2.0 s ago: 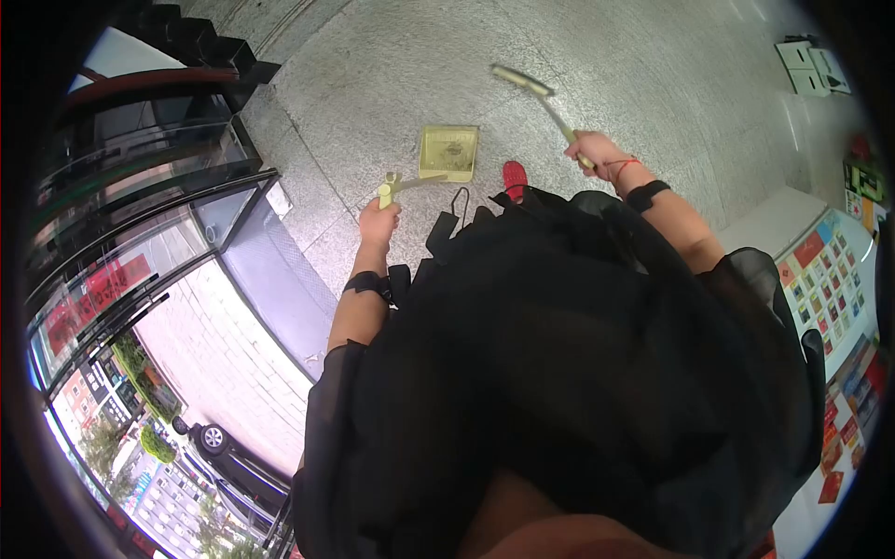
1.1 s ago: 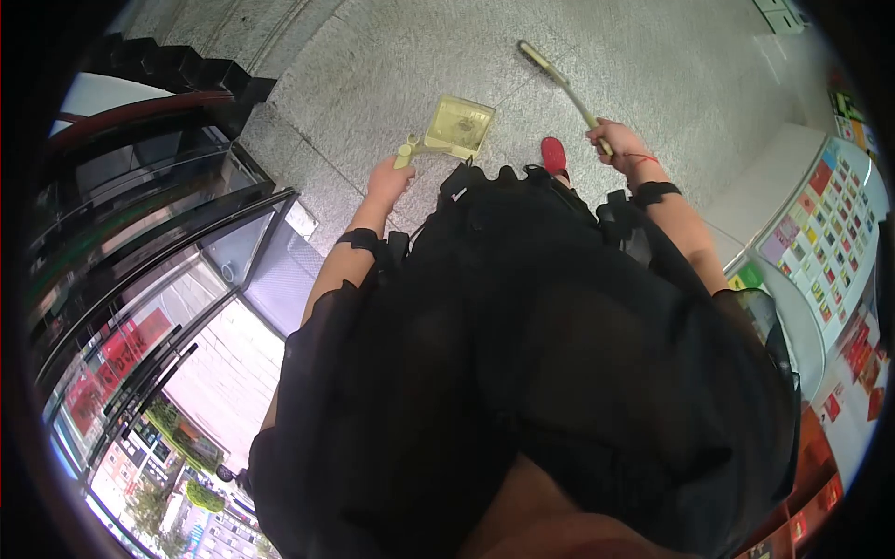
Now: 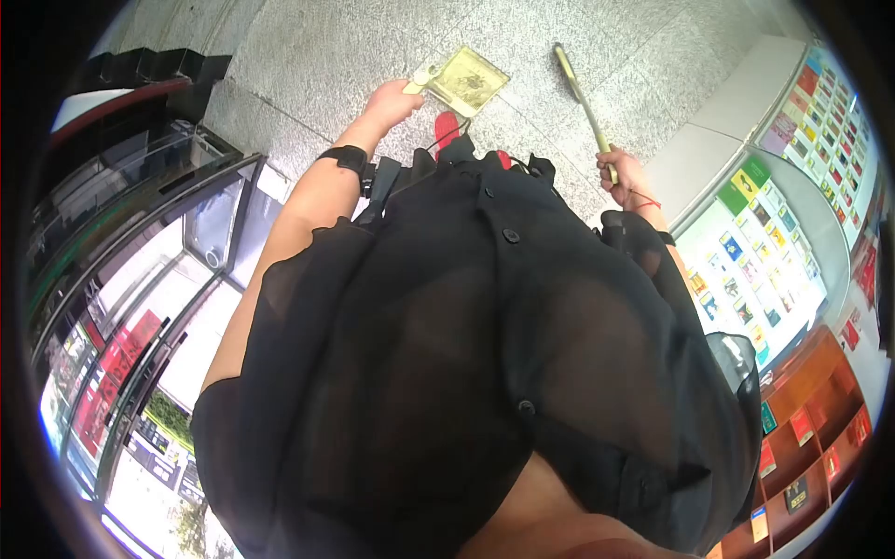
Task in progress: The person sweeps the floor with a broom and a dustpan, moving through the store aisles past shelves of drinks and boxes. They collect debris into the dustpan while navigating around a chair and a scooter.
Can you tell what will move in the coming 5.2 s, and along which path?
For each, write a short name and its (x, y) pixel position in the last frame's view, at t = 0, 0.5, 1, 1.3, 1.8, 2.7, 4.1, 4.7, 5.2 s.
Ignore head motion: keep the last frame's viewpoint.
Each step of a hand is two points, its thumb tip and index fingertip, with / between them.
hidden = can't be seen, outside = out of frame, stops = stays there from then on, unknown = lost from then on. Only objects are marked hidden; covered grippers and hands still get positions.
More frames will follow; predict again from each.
yellow-green long-handled dustpan: (464, 82) (468, 132) (438, 182) (422, 212) (412, 215) (467, 144) (329, 69) outside outside
yellow-green broom with metal shaft: (583, 102) (561, 147) (608, 213) (528, 210) (542, 201) (546, 136) outside outside outside
left hand: (418, 103)/(415, 101) (449, 161)/(439, 152) (419, 214)/(408, 206) (408, 239)/(401, 232) (395, 246)/(389, 239) (451, 168)/(444, 166) (326, 98)/(323, 102) (351, 13)/(348, 23) outside
right hand: (598, 157)/(600, 147) (618, 221)/(616, 196) (622, 231)/(621, 235) (568, 264)/(565, 250) (589, 267)/(592, 243) (622, 177)/(610, 154) outside outside outside

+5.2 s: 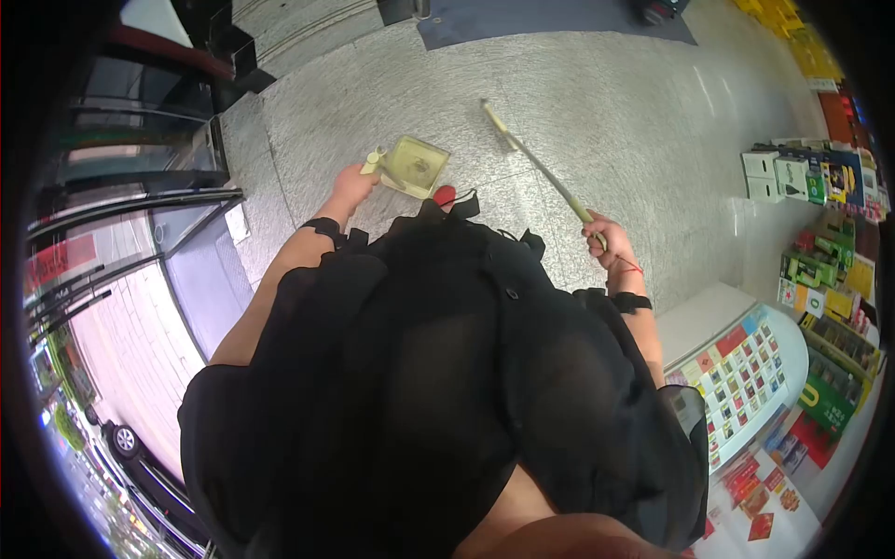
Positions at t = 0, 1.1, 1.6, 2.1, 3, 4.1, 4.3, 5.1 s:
yellow-green long-handled dustpan: (413, 168) (518, 68) (597, 74) (640, 86) (673, 46) outside outside outside
yellow-green broom with metal shaft: (543, 168) (611, 109) (678, 124) (699, 123) (719, 92) outside outside outside
left hand: (378, 180)/(372, 178) (480, 69)/(474, 68) (562, 73)/(555, 74) (620, 77)/(610, 75) (660, 41)/(652, 40) outside outside outside
right hand: (589, 227)/(583, 211) (658, 161)/(648, 157) (685, 152)/(686, 153) (730, 168)/(718, 161) (743, 128)/(734, 124) (712, 13)/(707, 11) (720, 6)/(709, 4) outside

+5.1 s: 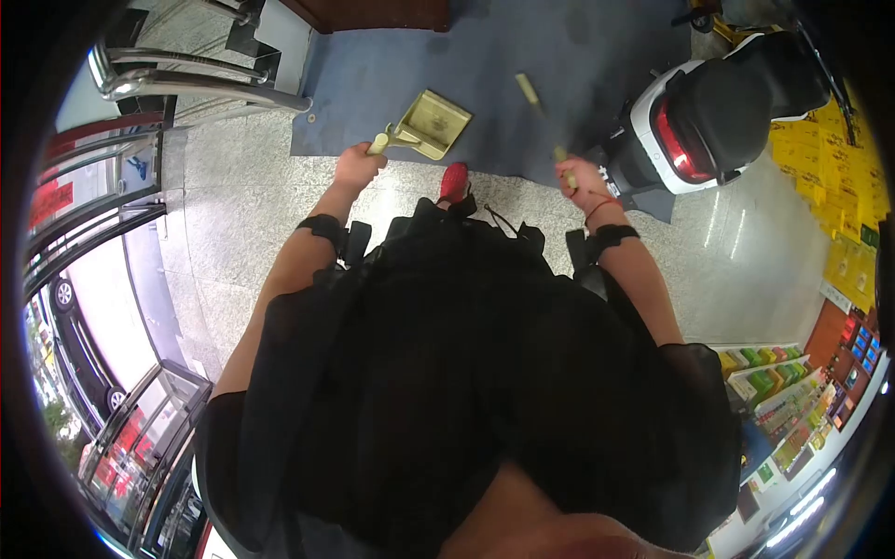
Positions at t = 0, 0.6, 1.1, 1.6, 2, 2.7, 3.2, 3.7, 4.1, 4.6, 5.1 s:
yellow-green long-handled dustpan: (431, 126) (436, 86) (499, 31) (524, 9) outside outside outside outside outside outside outside
yellow-green broom with metal shaft: (545, 123) (556, 80) (592, 28) (617, 14) outside outside outside outside outside outside outside
left hand: (382, 161)/(378, 158) (386, 114)/(380, 115) (445, 55)/(438, 58) (478, 16)/(467, 19) outside outside outside outside outside outside outside
right hand: (558, 166)/(561, 160) (621, 133)/(610, 119) (601, 59)/(605, 57) (680, 55)/(661, 47) outside outside outside outside outside outside unknown

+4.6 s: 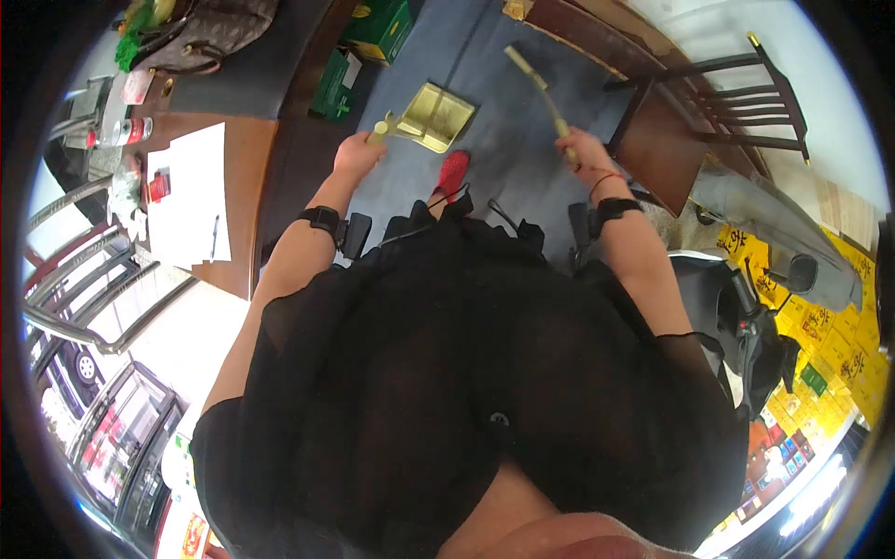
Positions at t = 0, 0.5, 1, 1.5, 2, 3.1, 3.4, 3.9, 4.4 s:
yellow-green long-handled dustpan: (435, 119) (444, 91) (479, 83) (497, 107) (516, 160) (497, 212) (477, 221) (460, 232) (436, 308)
yellow-green broom with metal shaft: (550, 102) (541, 114) (603, 86) (542, 163) (603, 207) (589, 285) (507, 292) (505, 333) (471, 360)
left hand: (381, 151)/(377, 151) (392, 124)/(388, 121) (414, 115)/(407, 112) (444, 109)/(437, 107) (460, 158)/(454, 153) (437, 213)/(436, 199) (423, 232)/(423, 215) (417, 235)/(418, 219) (398, 306)/(400, 289)
right hand: (557, 141)/(557, 131) (615, 180)/(600, 164) (596, 117)/(596, 111) (576, 241)/(576, 216) (596, 260)/(600, 242) (567, 310)/(571, 303) (486, 348)/(499, 330) (482, 398)/(495, 378) (449, 393)/(463, 376)

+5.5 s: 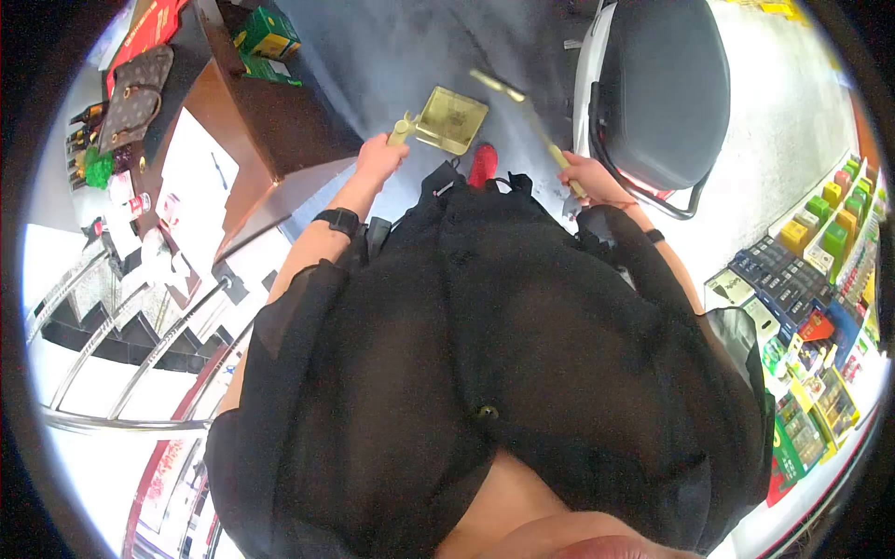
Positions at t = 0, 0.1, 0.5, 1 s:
yellow-green long-handled dustpan: (449, 120) (443, 129) (421, 174) (414, 226)
yellow-green broom with metal shaft: (534, 120) (511, 153) (511, 199) (512, 232)
left hand: (404, 150)/(398, 147) (406, 160)/(400, 157) (387, 211)/(382, 200) (377, 255)/(373, 246)
right hand: (561, 177)/(555, 168) (560, 203)/(550, 187) (569, 266)/(568, 235) (525, 281)/(529, 262)

